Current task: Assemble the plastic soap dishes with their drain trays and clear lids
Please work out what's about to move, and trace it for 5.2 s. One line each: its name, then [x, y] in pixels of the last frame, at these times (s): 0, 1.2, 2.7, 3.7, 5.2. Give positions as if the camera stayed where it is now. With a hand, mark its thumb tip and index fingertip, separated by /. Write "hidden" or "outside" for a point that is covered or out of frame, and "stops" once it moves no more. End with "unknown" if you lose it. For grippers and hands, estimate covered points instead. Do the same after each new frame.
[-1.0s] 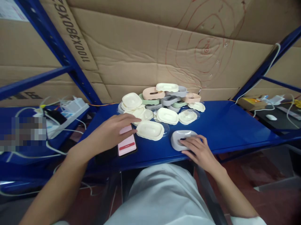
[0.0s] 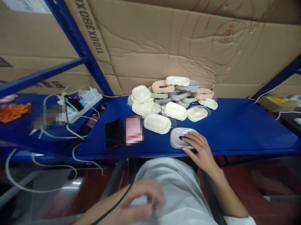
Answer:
gray slotted soap dish: [183, 137] [169, 149] [162, 149] [165, 147] [167, 143]
cream drain tray: [157, 124] [169, 150] [163, 149] hidden hidden
clear plastic lid: [172, 122] [172, 122] [162, 124] [166, 142] [168, 139]
right hand: [183, 149]/[182, 140] [186, 156]/[182, 151] [175, 136]/[170, 124] [173, 159]/[169, 144] [173, 154]/[170, 137]

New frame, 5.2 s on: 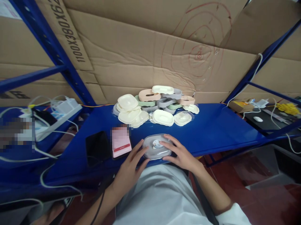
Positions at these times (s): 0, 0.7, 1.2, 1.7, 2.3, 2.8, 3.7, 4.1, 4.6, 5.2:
gray slotted soap dish: [157, 149] [212, 120] stops
clear plastic lid: [157, 145] [212, 118] stops
cream drain tray: [163, 117] [163, 117] [163, 122] [156, 146] [156, 149] [157, 150] stops
cream drain tray: hidden hidden hidden [154, 119] [158, 127] [170, 134] [162, 133] stops
pink slotted soap dish: [149, 96] [149, 96] [149, 96] [149, 96] [149, 96] [149, 96] [149, 96] [149, 96] [147, 95] [160, 118]
left hand: [146, 158]/[148, 148] [144, 159]/[149, 152] [145, 163]/[151, 157] [149, 162]/[155, 154] [148, 163]/[152, 160] [148, 163]/[153, 161] [150, 166]/[154, 163] [149, 167]/[154, 163] [149, 166]/[154, 163] [149, 165]/[153, 160]
right hand: [164, 159]/[159, 143] [212, 125]/[216, 116] [168, 131]/[165, 128] [165, 127]/[161, 121] [170, 132]/[167, 131] [181, 143]/[177, 140] [148, 122]/[145, 113] [133, 110]/[131, 105] [150, 98]/[150, 98] [163, 126]/[163, 122]

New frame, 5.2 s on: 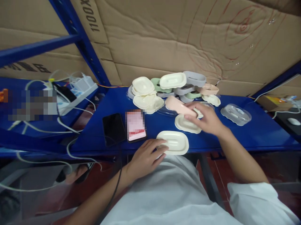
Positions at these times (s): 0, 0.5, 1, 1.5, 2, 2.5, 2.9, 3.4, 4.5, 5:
cream drain tray: [173, 142] [172, 150] [173, 141] [171, 140] hidden hidden hidden hidden hidden hidden
cream drain tray: [188, 124] [188, 124] [188, 124] [188, 124] [188, 124] [188, 124] [188, 124] [188, 124] [172, 138] [171, 138]
pink slotted soap dish: [180, 107] [173, 137] [174, 141] [172, 141] [169, 140] [169, 139] [169, 138] [217, 125] [230, 124] [230, 124]
clear plastic lid: [166, 109] [166, 109] [166, 109] [166, 115] [170, 135] [170, 135] [171, 135] [218, 122] [231, 121] [231, 121]
cream drain tray: [173, 80] [173, 80] [173, 80] [173, 80] [173, 80] [173, 80] [173, 80] [173, 80] [178, 111] [177, 116]
left hand: [163, 154]/[168, 150] [163, 151]/[167, 140] [164, 152]/[168, 147] [165, 152]/[167, 145] [164, 150]/[164, 137] [163, 150]/[167, 136] [163, 150]/[166, 136] [163, 150]/[167, 139] [165, 152]/[168, 145] [164, 152]/[168, 146]
right hand: [184, 116]/[184, 112] [177, 152]/[171, 144] [180, 136]/[172, 128] [171, 116]/[166, 111] [178, 149]/[171, 143] [178, 148]/[170, 138] [176, 152]/[170, 139] [219, 137]/[224, 124] [183, 117]/[183, 117] [189, 107]/[187, 110]

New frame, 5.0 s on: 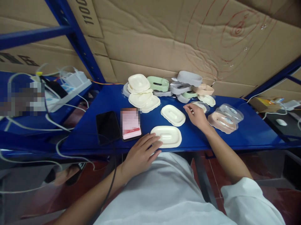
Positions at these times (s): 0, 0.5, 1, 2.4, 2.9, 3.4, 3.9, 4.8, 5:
cream drain tray: [173, 115] [173, 114] [176, 116] [165, 117] stops
clear plastic lid: [199, 106] [198, 108] [198, 108] [167, 135] [166, 134] [193, 106] [194, 112] stops
left hand: [159, 150]/[163, 145] [158, 148]/[160, 146] [158, 149]/[160, 146] [158, 148]/[160, 135] [158, 149]/[161, 137] [158, 150]/[162, 147] stops
right hand: [184, 107]/[183, 109] [180, 124]/[175, 120] [189, 121]/[183, 115] [170, 148]/[165, 131] [170, 145]/[167, 129] [184, 108]/[184, 102] [155, 88]/[157, 84] [165, 94]/[163, 91] [163, 93]/[162, 91]

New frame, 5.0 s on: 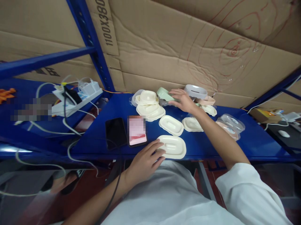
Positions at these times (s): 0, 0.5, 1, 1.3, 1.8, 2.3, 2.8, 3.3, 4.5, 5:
cream drain tray: [171, 147] [171, 146] [171, 147] [172, 155] [172, 150] [172, 146] [172, 146] [172, 145] hidden hidden
clear plastic lid: [197, 120] [197, 120] [197, 120] [197, 120] [197, 120] [197, 120] [196, 121] [182, 139] [182, 146] [217, 137]
green slotted soap dish: [165, 94] [196, 85] [183, 134] [172, 144] [172, 145] [173, 146] [173, 146] [172, 146] [181, 149] [216, 140]
left hand: [163, 158]/[166, 154] [163, 157]/[166, 154] [162, 156]/[165, 147] [163, 156]/[167, 148] [164, 157]/[167, 152] [165, 158]/[167, 152] [164, 158]/[166, 152] [164, 157]/[166, 142] [165, 159]/[169, 145] [164, 160]/[169, 152]
right hand: [168, 102]/[167, 100] [207, 82]/[197, 84] [190, 147]/[187, 139] [175, 158]/[167, 149] [173, 160]/[165, 151] [187, 145]/[181, 134] [196, 124]/[195, 117] [190, 151]/[187, 142] [185, 162]/[186, 146] [214, 147]/[223, 137]

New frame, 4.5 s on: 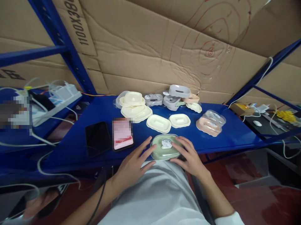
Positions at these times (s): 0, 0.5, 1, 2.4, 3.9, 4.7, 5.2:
cream drain tray: [159, 124] [159, 124] [159, 124] [158, 140] stops
cream drain tray: [180, 121] [180, 121] [180, 121] [178, 122] [173, 125] [171, 127] [171, 127]
clear plastic lid: [166, 144] [201, 133] [205, 127] stops
green slotted soap dish: [166, 148] [200, 135] [205, 129] stops
gray slotted soap dish: [180, 91] [180, 91] [180, 91] [180, 91] [180, 91] [183, 99] [175, 122]
left hand: [153, 160]/[156, 145] [152, 161]/[157, 152] [151, 161]/[156, 156] [152, 159]/[156, 153] [149, 156]/[152, 150] stops
right hand: [172, 160]/[172, 144] [200, 143]/[206, 132] [187, 135]/[189, 122] [181, 132]/[176, 126] [177, 129]/[172, 124] [182, 109]/[180, 102] [177, 130]/[174, 124]

